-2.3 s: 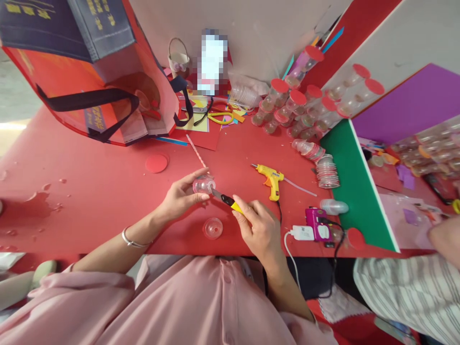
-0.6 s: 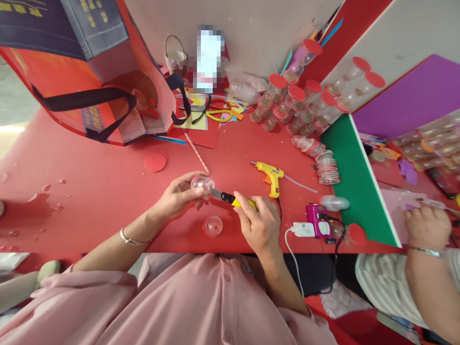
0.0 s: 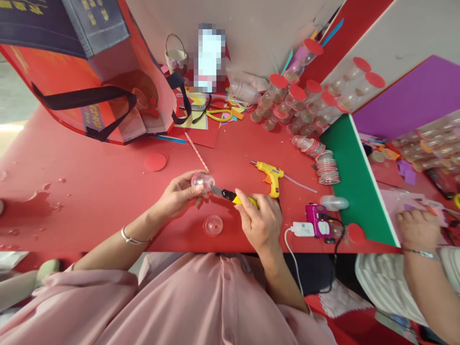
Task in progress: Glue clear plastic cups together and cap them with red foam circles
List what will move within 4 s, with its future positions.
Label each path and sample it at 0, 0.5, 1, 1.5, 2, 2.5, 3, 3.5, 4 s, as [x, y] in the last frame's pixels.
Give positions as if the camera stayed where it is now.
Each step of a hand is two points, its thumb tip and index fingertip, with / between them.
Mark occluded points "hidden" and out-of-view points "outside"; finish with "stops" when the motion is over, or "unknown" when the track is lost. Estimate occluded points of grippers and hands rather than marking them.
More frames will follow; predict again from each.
yellow and black utility knife: [238, 199] [236, 201] [240, 198] [234, 199] [232, 193] [236, 191] [229, 193] [242, 192] [227, 188]
left hand: [204, 187]/[209, 175] [202, 184]/[208, 174] [201, 184]/[209, 179] [199, 180]/[208, 179] [197, 178]/[210, 180] [197, 179]/[211, 185] [199, 178]/[211, 190] [200, 182]/[214, 183] [205, 187]/[212, 178]
right hand: [240, 204]/[239, 190] [237, 206]/[233, 191] [245, 201]/[242, 186] [238, 202]/[236, 188] [233, 199]/[231, 184] [235, 197]/[234, 184] [230, 198]/[228, 184] [231, 197]/[239, 177] [216, 186]/[218, 174]

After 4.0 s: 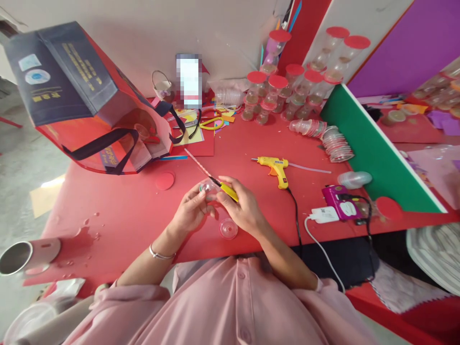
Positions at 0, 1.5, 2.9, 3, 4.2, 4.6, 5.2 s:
small clear plastic cup: [209, 190] [204, 190] [203, 188] [203, 188] [201, 188] [196, 186] [198, 184]
yellow and black utility knife: [228, 191] [234, 193] [224, 192] [225, 193] [232, 184] [232, 184] [240, 182]
left hand: [207, 194]/[213, 184] [198, 183]/[209, 184] [198, 186]/[206, 181] [198, 187]/[206, 184] [194, 185]/[205, 184] [190, 183]/[199, 183] [193, 182]/[200, 179]
right hand: [217, 191]/[218, 180] [236, 196]/[230, 185] [228, 196]/[223, 183] [228, 197]/[224, 184] unknown

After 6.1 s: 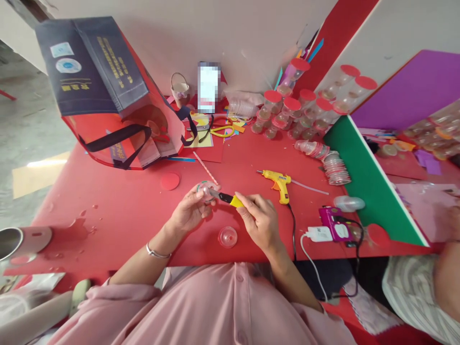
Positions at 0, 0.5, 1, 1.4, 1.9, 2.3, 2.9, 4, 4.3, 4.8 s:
small clear plastic cup: [206, 192] [206, 195] [209, 194] [210, 192] [211, 194] [211, 197] stops
yellow and black utility knife: [236, 201] [235, 202] [236, 205] [239, 203] [245, 203] [252, 200] [246, 207] [245, 206] [247, 207] [250, 208]
left hand: [204, 193]/[211, 187] [202, 194]/[211, 191] [203, 192]/[213, 187] [207, 194]/[214, 186] [206, 194]/[212, 189] [206, 194]/[213, 191] [210, 195]/[217, 191] [210, 197]/[216, 187] [212, 198]/[218, 193] [210, 197]/[215, 188]
right hand: [240, 207]/[236, 194] [243, 205]/[239, 192] [237, 209]/[234, 196] [237, 208]/[234, 196] [241, 206]/[238, 196] [245, 205]/[244, 195] [243, 210]/[240, 198] [242, 209]/[240, 198] [244, 210]/[242, 198] [248, 211]/[246, 198]

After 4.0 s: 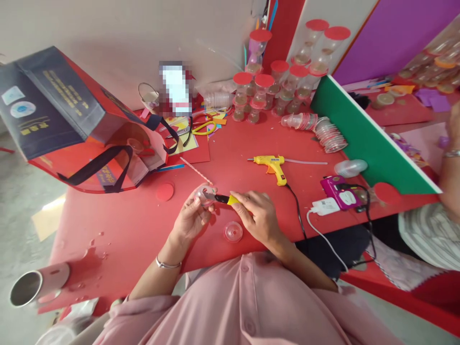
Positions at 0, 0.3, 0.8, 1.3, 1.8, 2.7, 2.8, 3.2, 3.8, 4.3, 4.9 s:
yellow and black utility knife: [233, 200] [237, 200] [237, 201] [243, 194] [233, 202] [233, 201] [238, 198] [233, 200] [242, 193] [234, 202] [238, 196]
right hand: [236, 203]/[232, 193] [240, 203]/[236, 192] [242, 203]/[238, 191] [247, 198]/[246, 187] [236, 205]/[232, 195] [237, 204]/[233, 194] [242, 200]/[239, 190] [238, 203]/[235, 192] [243, 199]/[242, 188] [236, 205]/[232, 194] [242, 199]/[240, 188]

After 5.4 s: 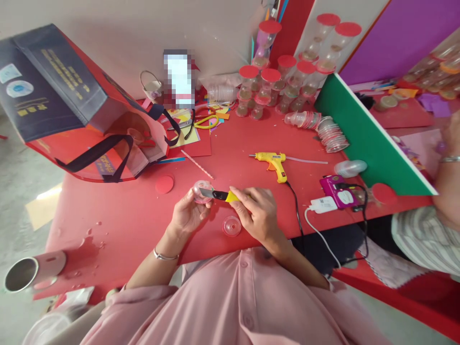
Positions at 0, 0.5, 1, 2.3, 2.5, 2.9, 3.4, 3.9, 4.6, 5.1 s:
yellow and black utility knife: [231, 196] [243, 188] [234, 195] [234, 197] [234, 198] [250, 188] [235, 203] [241, 201] [238, 203] [236, 199]
left hand: [196, 190]/[208, 185] [196, 193]/[208, 187] [195, 191]/[209, 188] [199, 190]/[212, 185] [201, 192]/[213, 186] [198, 192]/[214, 188] [199, 192]/[211, 183] [196, 191]/[206, 181] [201, 193]/[205, 180] [205, 195]/[208, 183]
right hand: [234, 201]/[231, 189] [245, 194]/[245, 182] [238, 199]/[235, 187] [236, 200]/[233, 190] [236, 201]/[232, 190] [251, 191]/[247, 182] [242, 196]/[236, 210] [246, 192]/[245, 213] [243, 197]/[243, 215] [241, 198]/[241, 212]

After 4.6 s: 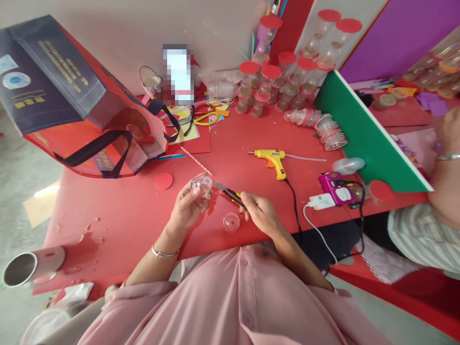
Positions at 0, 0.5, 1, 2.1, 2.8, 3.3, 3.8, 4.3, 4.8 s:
small clear plastic cup: [202, 186] [204, 188] [202, 185] [199, 184] [202, 185] [200, 184] [198, 177] [199, 175] [205, 178]
yellow and black utility knife: [236, 198] [235, 195] [240, 195] [230, 192] [235, 190] [235, 193] [241, 187] [238, 184] [241, 188]
left hand: [200, 188]/[204, 176] [204, 190]/[208, 179] [203, 187]/[204, 177] [196, 186]/[200, 173] [198, 189]/[203, 175] [199, 186]/[201, 173] [194, 174]/[197, 172] [192, 171]/[199, 169] [201, 177]/[206, 170]
right hand: [242, 193]/[242, 211] [240, 193]/[240, 208] [241, 195]/[237, 190] [232, 197]/[227, 183] [238, 193]/[235, 180] [238, 196]/[232, 183] [242, 191]/[238, 176] [239, 187]/[234, 174] [242, 192]/[238, 178]

